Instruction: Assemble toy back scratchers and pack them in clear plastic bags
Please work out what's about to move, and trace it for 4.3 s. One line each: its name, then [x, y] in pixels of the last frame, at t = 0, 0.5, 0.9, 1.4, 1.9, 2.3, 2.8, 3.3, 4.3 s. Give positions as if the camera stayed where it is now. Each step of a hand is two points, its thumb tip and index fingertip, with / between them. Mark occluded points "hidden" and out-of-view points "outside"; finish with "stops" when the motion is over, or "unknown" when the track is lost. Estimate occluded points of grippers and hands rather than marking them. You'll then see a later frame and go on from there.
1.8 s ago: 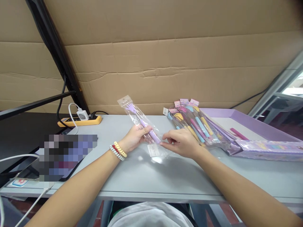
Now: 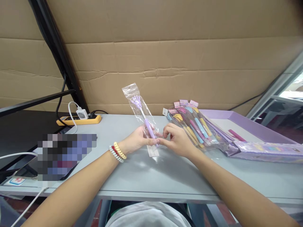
purple back scratcher in clear plastic bag: [143, 115] [135, 113] [140, 106] [152, 114] [150, 120] [149, 122] [148, 127] [150, 128] [149, 126]
small pink and white label card: [153, 150] [153, 150] [153, 150] [165, 134] [170, 130] [174, 125] [178, 121] [174, 122] [177, 120]
left hand: [160, 142]/[156, 131] [151, 133]/[148, 124] [143, 129]/[141, 120] [140, 129]/[142, 124] [136, 128]/[139, 127] [134, 129]/[137, 127] [133, 132]/[137, 131] [133, 133]/[138, 132] [130, 130]/[134, 129]
right hand: [156, 140]/[166, 140] [155, 148]/[155, 141] [151, 160]/[155, 146] [158, 136]/[163, 136] [166, 132]/[162, 127] [172, 125]/[168, 117] [176, 122]/[181, 127] [173, 127]/[178, 129] [174, 122]/[180, 119]

